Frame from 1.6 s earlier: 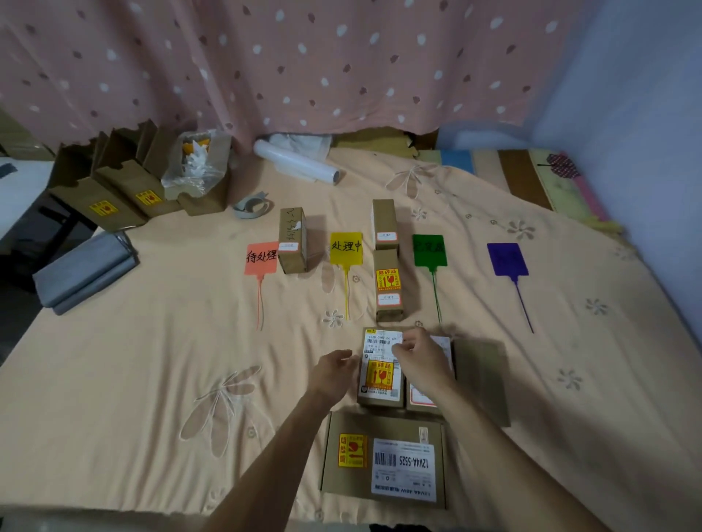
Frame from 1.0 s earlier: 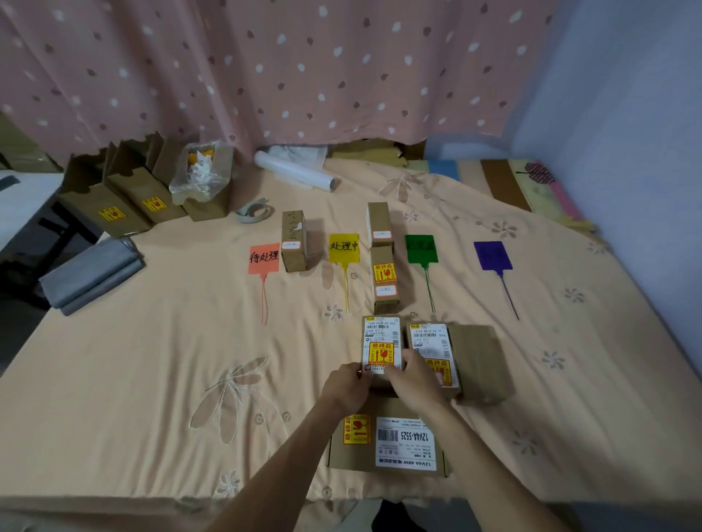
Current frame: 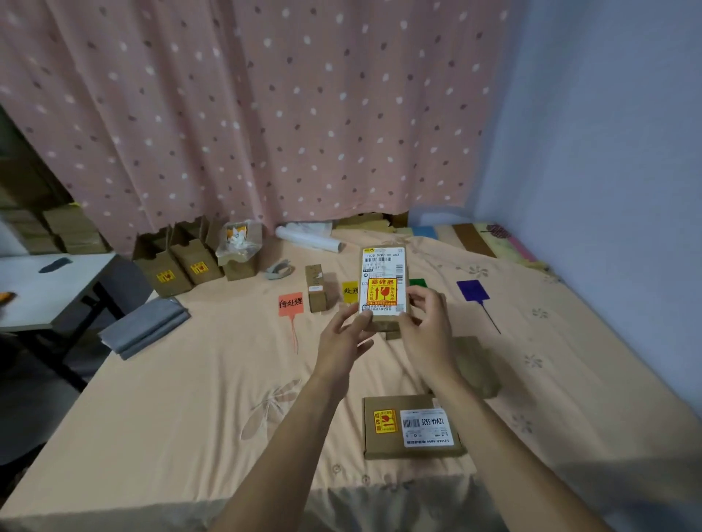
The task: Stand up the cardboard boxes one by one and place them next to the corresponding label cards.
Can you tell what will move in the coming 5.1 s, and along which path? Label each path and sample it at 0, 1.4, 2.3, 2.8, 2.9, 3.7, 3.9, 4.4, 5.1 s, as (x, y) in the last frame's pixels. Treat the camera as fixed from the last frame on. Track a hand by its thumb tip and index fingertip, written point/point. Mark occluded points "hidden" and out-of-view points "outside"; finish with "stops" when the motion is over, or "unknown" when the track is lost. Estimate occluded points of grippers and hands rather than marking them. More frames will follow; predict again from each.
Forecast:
small cardboard box with shipping label, fragile stickers and handwriting: (384, 283) (387, 282) (441, 276) (450, 273) stops
left hand: (368, 312)/(366, 303) (418, 316)/(390, 290) (452, 294)/(444, 277) (456, 283)/(449, 274) (453, 282)/(447, 274) (437, 291)/(428, 281) (425, 297)/(429, 291) (383, 356)/(385, 350) (369, 439)/(372, 445)
right hand: (399, 307)/(406, 288) (406, 302)/(388, 293) (450, 278)/(448, 276) (459, 274)/(457, 272) (456, 274)/(455, 271) (457, 277)/(462, 281) (449, 282)/(453, 283) (436, 347)/(434, 353) (451, 431)/(443, 429)

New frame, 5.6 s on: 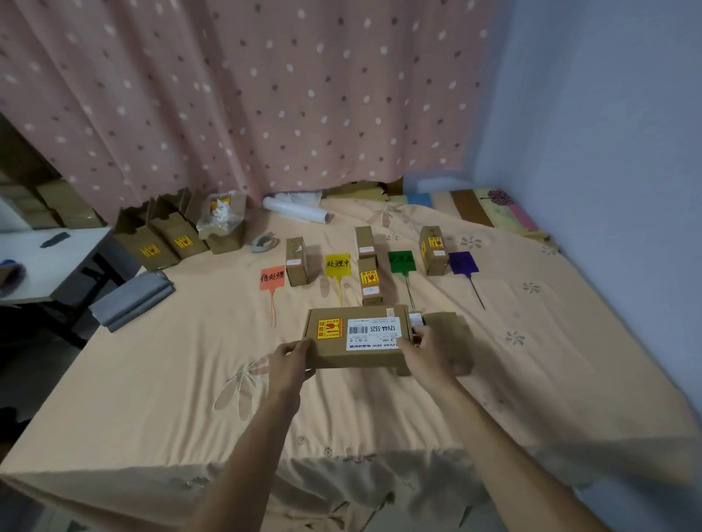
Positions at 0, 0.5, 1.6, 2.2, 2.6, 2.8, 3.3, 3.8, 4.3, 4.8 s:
wide flat cardboard box with barcode label: (356, 336) (349, 274) (357, 255) (373, 251) (367, 247) (374, 252) (377, 243) (458, 234) (506, 242) (498, 248)
left hand: (306, 343)/(307, 349) (317, 274)/(314, 271) (338, 285)/(337, 268) (366, 290)/(359, 261) (358, 286)/(356, 259) (350, 285)/(357, 262) (354, 295)/(351, 258) (467, 255)/(463, 236) (521, 247)/(515, 236) (511, 256)/(502, 253)
right hand: (399, 341)/(400, 335) (390, 296)/(396, 283) (372, 301)/(396, 283) (368, 312)/(403, 287) (359, 312)/(395, 284) (344, 305)/(388, 280) (328, 299)/(367, 282) (449, 266)/(473, 245) (511, 258)/(524, 239) (504, 265)/(516, 253)

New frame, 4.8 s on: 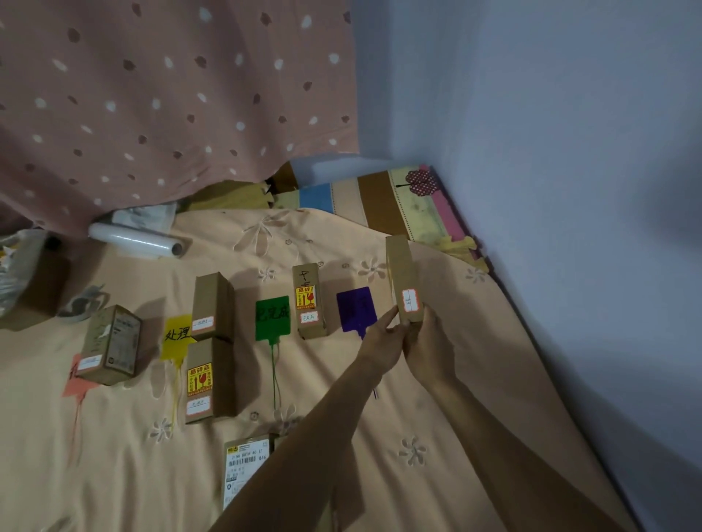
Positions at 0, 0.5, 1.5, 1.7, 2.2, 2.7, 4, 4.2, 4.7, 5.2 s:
small cardboard box with shipping label and red-bordered sticker: (246, 466) (246, 466) (248, 495) (248, 493) (204, 506) outside outside outside (407, 414) (426, 380)
left hand: (406, 320)/(400, 305) (369, 328)/(380, 339) (199, 491)/(216, 496) (209, 525)/(222, 520) outside outside outside outside (367, 468)/(378, 436) (418, 425)/(410, 396)
right hand: (401, 328)/(421, 302) (371, 326)/(411, 288) (236, 507)/(240, 501) (233, 521)/(244, 496) (203, 525)/(207, 504) outside outside outside (422, 458)/(431, 439) (444, 409)/(445, 393)

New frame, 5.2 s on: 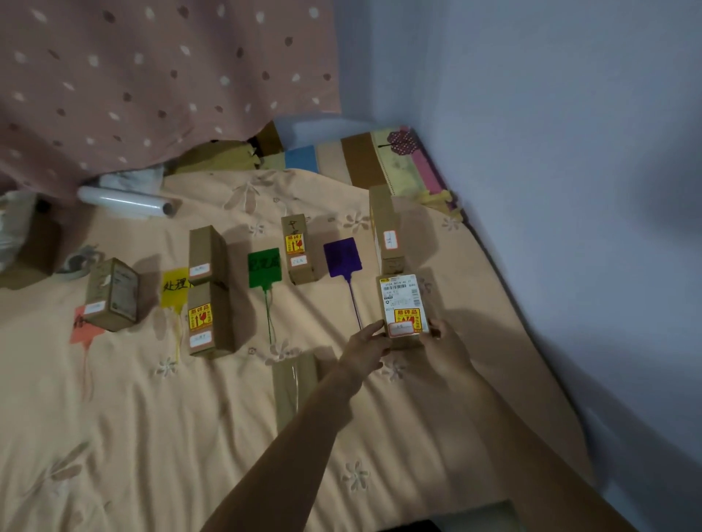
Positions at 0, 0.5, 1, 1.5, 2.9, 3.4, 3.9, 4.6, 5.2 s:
brown taped cardboard box: (296, 386) (296, 386) (296, 386) (296, 386) (291, 406) (94, 374) outside outside outside
left hand: (397, 343)/(390, 323) (367, 340)/(372, 327) (238, 427)/(254, 430) (174, 522)/(193, 528) (247, 512)/(260, 458) outside/(32, 525) outside outside outside
right hand: (420, 331)/(421, 320) (427, 320)/(435, 308) (326, 411)/(330, 392) (252, 530)/(247, 524) (309, 438)/(325, 428) outside/(67, 480) outside outside outside

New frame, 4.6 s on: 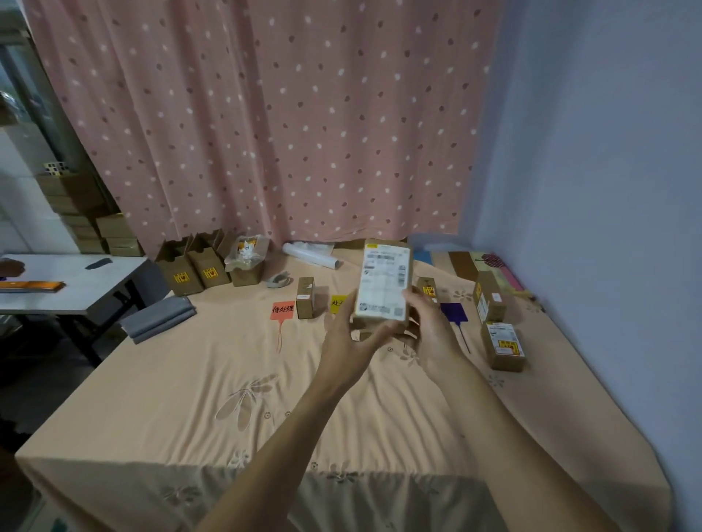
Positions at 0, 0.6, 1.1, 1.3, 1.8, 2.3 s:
brown taped cardboard box: (383, 287) (393, 284) (353, 298) (325, 310) (330, 351) (370, 358)
left hand: (394, 319)/(371, 287) (407, 326)/(370, 295) (370, 335)/(336, 311) (338, 344)/(307, 322) (336, 384)/(317, 359) (364, 369)/(366, 366)
right hand: (402, 292)/(395, 284) (411, 296)/(388, 295) (369, 307)/(362, 297) (337, 318)/(330, 309) (330, 352)/(336, 356) (371, 368)/(371, 368)

